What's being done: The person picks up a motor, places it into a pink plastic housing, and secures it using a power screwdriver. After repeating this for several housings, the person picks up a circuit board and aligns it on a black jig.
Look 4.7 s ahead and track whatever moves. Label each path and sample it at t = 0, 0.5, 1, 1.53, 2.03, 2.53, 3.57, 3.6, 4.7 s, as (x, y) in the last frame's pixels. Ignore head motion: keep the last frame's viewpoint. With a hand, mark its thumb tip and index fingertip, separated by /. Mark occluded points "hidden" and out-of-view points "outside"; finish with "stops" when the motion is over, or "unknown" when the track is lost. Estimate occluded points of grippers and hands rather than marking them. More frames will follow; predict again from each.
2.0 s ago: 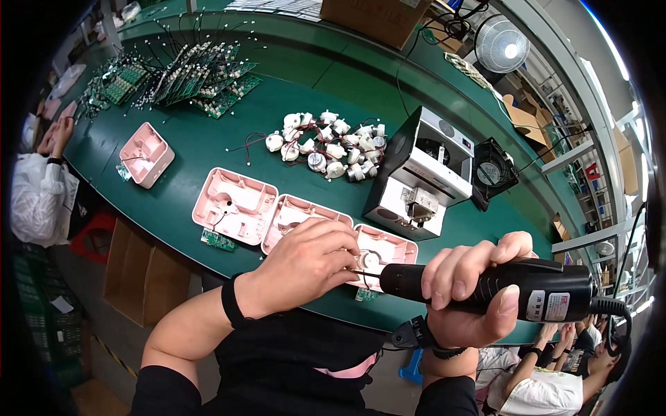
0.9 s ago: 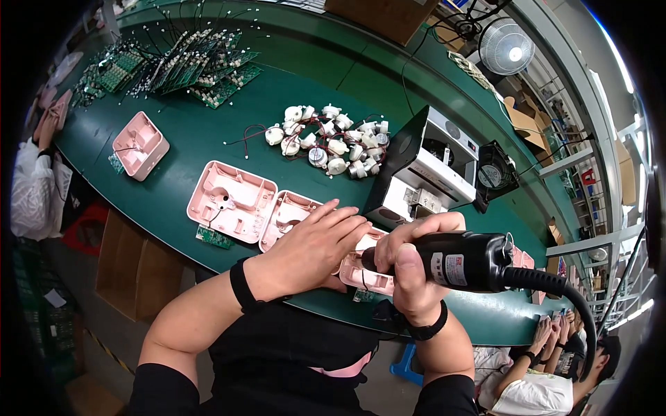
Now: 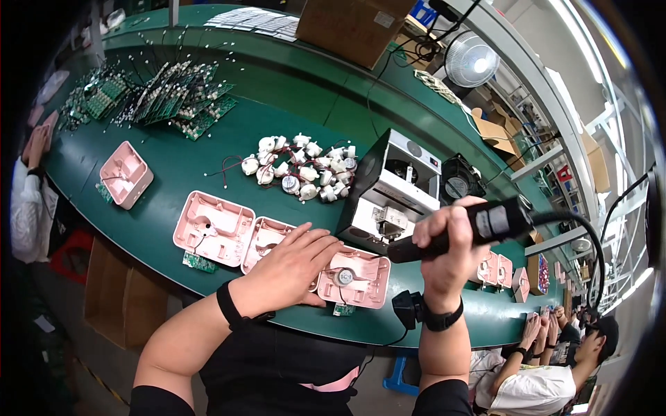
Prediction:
black power screwdriver: (463, 231) (458, 253) (455, 286) (506, 337) (533, 328) (533, 331) (532, 336) (532, 336) (510, 329)
small white motor with wires: (250, 165) (250, 165) (250, 165) (250, 165) (251, 171) (243, 164) (196, 151) (196, 151) (262, 255)
left hand: (322, 301)/(341, 244) (324, 301)/(342, 244) (298, 291)/(311, 221) (231, 184)/(236, 166) (240, 169)/(240, 155) (236, 179)/(242, 159) (190, 144)/(207, 135) (191, 146)/(208, 135) (258, 265)/(265, 247)
right hand: (457, 204)/(459, 197) (456, 231)/(455, 213) (475, 283)/(467, 241) (553, 367)/(550, 299) (561, 370)/(572, 308) (555, 382)/(571, 318) (553, 369)/(562, 310) (554, 369)/(563, 310) (568, 364)/(575, 295)

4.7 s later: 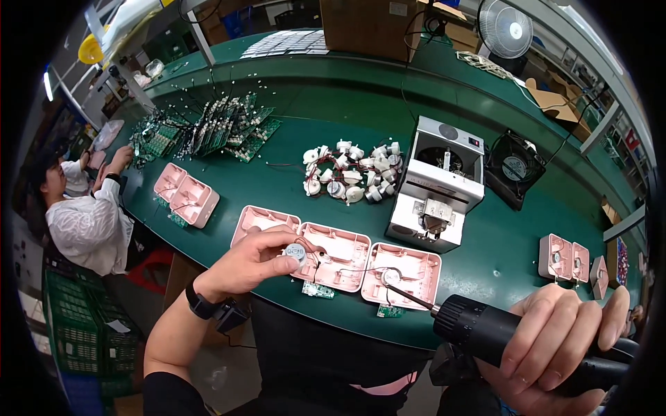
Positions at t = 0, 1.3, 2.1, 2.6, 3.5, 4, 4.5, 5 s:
black power screwdriver: (531, 343) (394, 251) (353, 208) (524, 189) (288, 203) (290, 201) (336, 189) (521, 182)
small white motor with wires: (295, 254) (325, 254) (330, 253) (335, 256) stops
left hand: (296, 264)/(307, 248) (321, 262)/(328, 241) (324, 262)/(330, 238) (286, 261)/(288, 219) (258, 253)/(244, 218) (258, 255)/(241, 216) (258, 256)/(242, 218) (277, 272)/(259, 228)

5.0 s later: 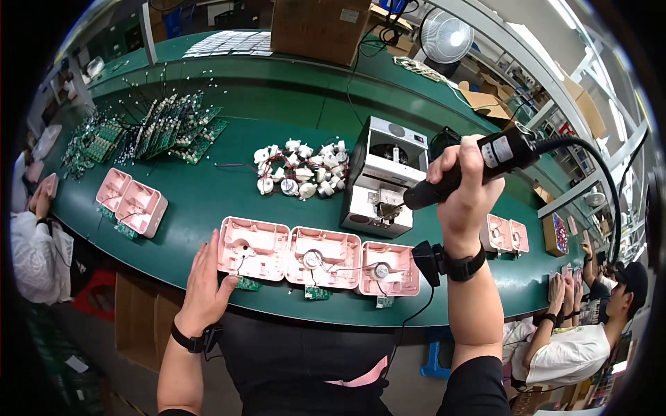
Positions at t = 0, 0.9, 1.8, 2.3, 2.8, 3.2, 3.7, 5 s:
black power screwdriver: (470, 170) (525, 267) (519, 297) (506, 304) (490, 299) (413, 267) (324, 216) (451, 164)
small white motor with wires: (265, 185) (265, 185) (239, 194) (262, 251) (274, 262) stops
left hand: (238, 276)/(213, 232) (269, 198)/(268, 177) (231, 173)/(248, 182) (262, 255)/(269, 243) (271, 271)/(277, 255) (271, 271)/(275, 248) (274, 272)/(279, 247) (268, 275)/(245, 233)
right hand: (470, 140)/(462, 144) (566, 256)/(542, 226) (563, 303)/(537, 261) (552, 311)/(529, 265) (532, 308)/(506, 257) (412, 264)/(405, 220) (280, 218)/(297, 192) (439, 140)/(439, 140)

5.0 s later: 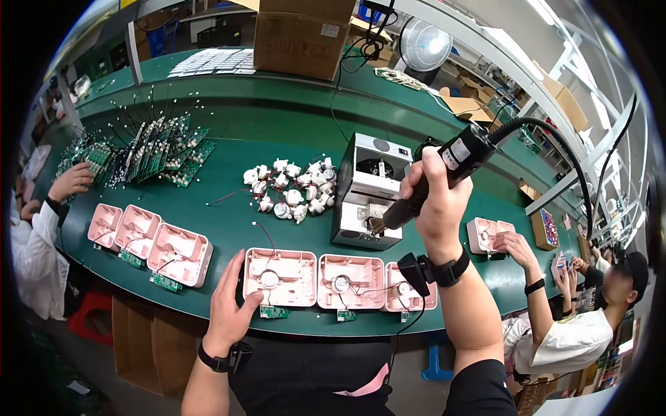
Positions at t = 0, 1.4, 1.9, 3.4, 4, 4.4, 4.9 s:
black power screwdriver: (439, 177) (282, 210) (458, 304) (506, 283) (476, 262) (425, 293) (435, 283)
pink plastic housing: (410, 289) (410, 289) (415, 288) (516, 253) stops
pink plastic housing: (352, 283) (352, 283) (356, 283) (495, 250) stops
pink plastic housing: (280, 278) (280, 278) (283, 276) (460, 249) stops
pink plastic housing: (180, 255) (180, 255) (180, 255) (180, 255) (180, 255) (193, 248) (325, 281)
pink plastic housing: (137, 232) (137, 232) (137, 232) (137, 232) (137, 232) (148, 235) (256, 271)
pink plastic housing: (105, 226) (105, 226) (105, 226) (105, 226) (105, 226) (110, 224) (191, 253)
small white motor with wires: (341, 283) hidden (344, 282) (492, 256) stops
small white motor with wires: (270, 279) (270, 279) (271, 276) (460, 251) stops
left hand: (266, 293)/(242, 253) (278, 296)/(249, 251) (254, 306)/(241, 276) (171, 250)/(158, 232) (144, 233)/(135, 231) (135, 234)/(128, 231) (235, 277)/(218, 252)
right hand: (427, 155)/(427, 154) (257, 202)/(264, 197) (436, 309)/(447, 303) (489, 290)/(488, 281) (451, 276)/(442, 256) (433, 278)/(433, 262) (434, 269)/(438, 258)

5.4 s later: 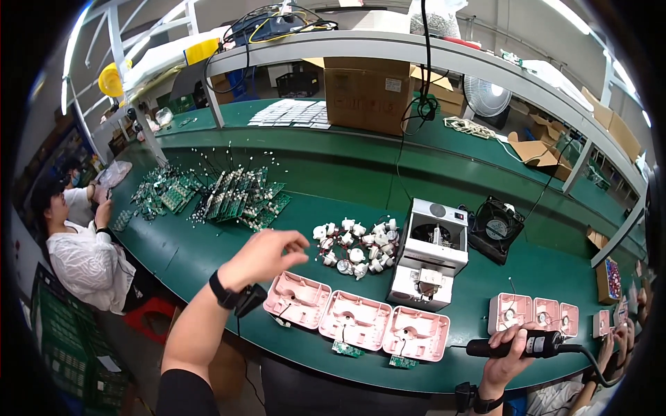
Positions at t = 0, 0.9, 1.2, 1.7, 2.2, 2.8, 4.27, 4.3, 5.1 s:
black power screwdriver: (515, 345) (516, 341) (512, 331) (517, 333) (518, 331) (490, 248) (493, 276) (490, 269) (443, 315)
small white motor with wires: (319, 232) (253, 231) (295, 295) (400, 339) (400, 334) (407, 333) stops
left hand: (306, 265)/(307, 246) (258, 237)/(261, 224) (302, 303)/(315, 290) (394, 349)/(402, 336) (398, 342)/(411, 329) (398, 345)/(410, 324) (402, 372)/(405, 338) stops
right hand: (521, 329)/(523, 323) (521, 324)/(523, 318) (520, 314)/(522, 308) (516, 318)/(516, 315) (519, 316)/(517, 312) (474, 226)/(473, 230) (476, 257)/(485, 244) (477, 250)/(485, 238) (416, 306)/(433, 291)

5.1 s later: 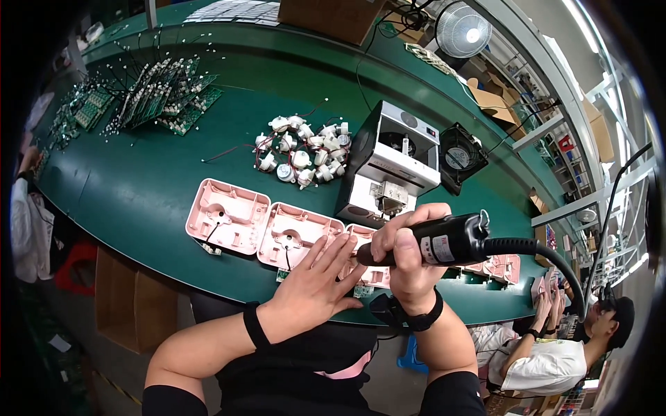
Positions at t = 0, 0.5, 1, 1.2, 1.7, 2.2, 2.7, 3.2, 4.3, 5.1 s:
black power screwdriver: (427, 243) (478, 189) (481, 265) (500, 288) (515, 322) (510, 335) (493, 334) hidden (365, 205) (492, 241)
small white motor with wires: hidden (260, 146) (260, 146) (260, 146) (226, 145) (193, 151) (298, 247) hidden hidden (290, 246)
left hand: (357, 305)/(360, 264) (359, 308)/(362, 262) (234, 198)/(235, 176) (238, 167)/(246, 154) (223, 153)/(226, 141) (196, 161)/(199, 144) (284, 254)/(296, 236) (291, 247)/(302, 233) (284, 245)/(287, 243) (187, 226)/(178, 199)
right hand: (395, 229)/(413, 213) (481, 166)/(486, 156) (501, 258)/(491, 216) (518, 292)/(507, 247) (524, 327)/(520, 289) (529, 340)/(523, 298) (529, 348)/(521, 298) (507, 327)/(499, 284) (304, 199)/(322, 185) (494, 191)/(479, 174)

